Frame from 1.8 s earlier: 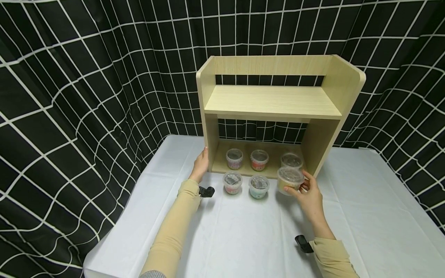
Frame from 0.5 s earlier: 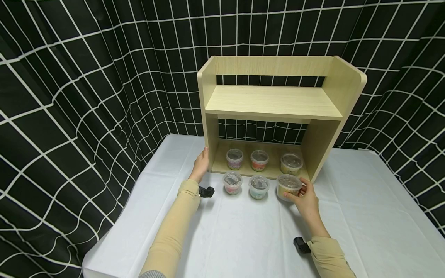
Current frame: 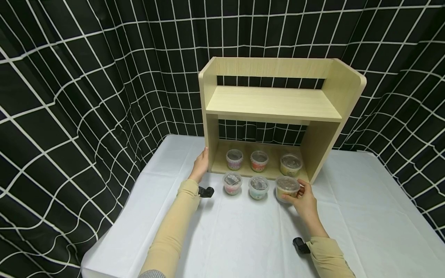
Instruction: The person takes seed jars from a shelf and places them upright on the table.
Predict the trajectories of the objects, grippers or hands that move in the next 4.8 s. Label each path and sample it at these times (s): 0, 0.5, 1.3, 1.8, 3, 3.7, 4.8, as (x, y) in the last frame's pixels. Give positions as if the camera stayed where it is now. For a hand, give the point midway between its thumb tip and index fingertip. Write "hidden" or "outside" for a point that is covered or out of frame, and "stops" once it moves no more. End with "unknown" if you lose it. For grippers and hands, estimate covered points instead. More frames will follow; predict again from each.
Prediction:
right hand: (296, 188) (296, 190) (295, 193) (295, 194) (309, 167) (308, 155) (300, 162)

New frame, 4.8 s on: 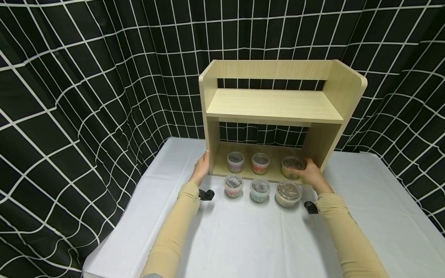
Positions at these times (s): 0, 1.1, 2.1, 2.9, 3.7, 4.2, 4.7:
wide clear seed jar with yellow label: (292, 168) (292, 167) (293, 167) (296, 165) (298, 164) (289, 167) (280, 171)
right hand: (301, 164) (300, 164) (299, 164) (303, 162) (306, 160) (297, 163) (287, 168)

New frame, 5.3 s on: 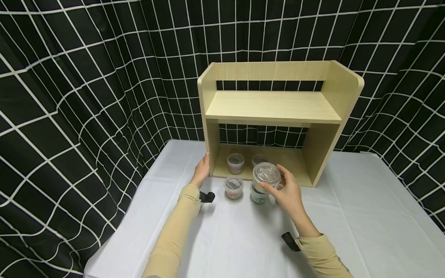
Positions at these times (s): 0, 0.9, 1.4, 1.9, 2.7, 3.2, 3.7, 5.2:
wide clear seed jar with yellow label: (266, 177) (248, 192) (241, 201) (235, 207) (233, 208) stops
right hand: (274, 175) (254, 190) (247, 199) (241, 204) unknown

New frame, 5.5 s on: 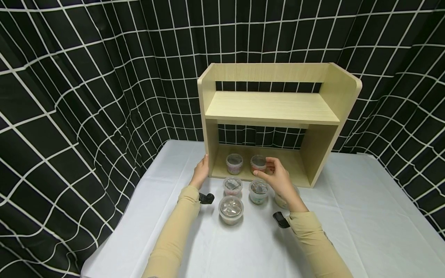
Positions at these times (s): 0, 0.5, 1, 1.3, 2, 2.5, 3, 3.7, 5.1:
right hand: (265, 165) (265, 160) (264, 158) (264, 156) (266, 161) (265, 164) (264, 166) (264, 165) (266, 157)

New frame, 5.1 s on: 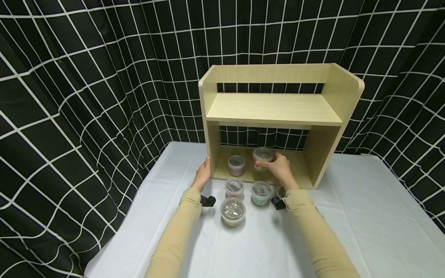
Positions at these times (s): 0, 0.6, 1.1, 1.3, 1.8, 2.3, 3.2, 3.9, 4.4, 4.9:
clear seed jar with red label: (263, 158) (259, 159) (260, 174) (260, 180) (261, 194) (263, 205) (264, 213) stops
right hand: (268, 158) (265, 158) (266, 172) (267, 178) (268, 193) (270, 204) (270, 213) stops

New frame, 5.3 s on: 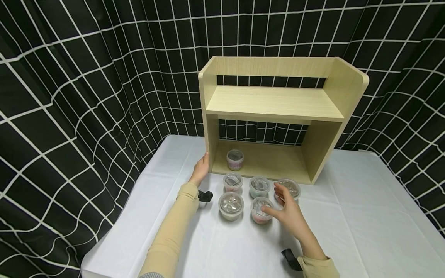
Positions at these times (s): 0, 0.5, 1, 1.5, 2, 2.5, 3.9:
right hand: (272, 195) (270, 172) (260, 158) (252, 146) (245, 147) (244, 154) (240, 160)

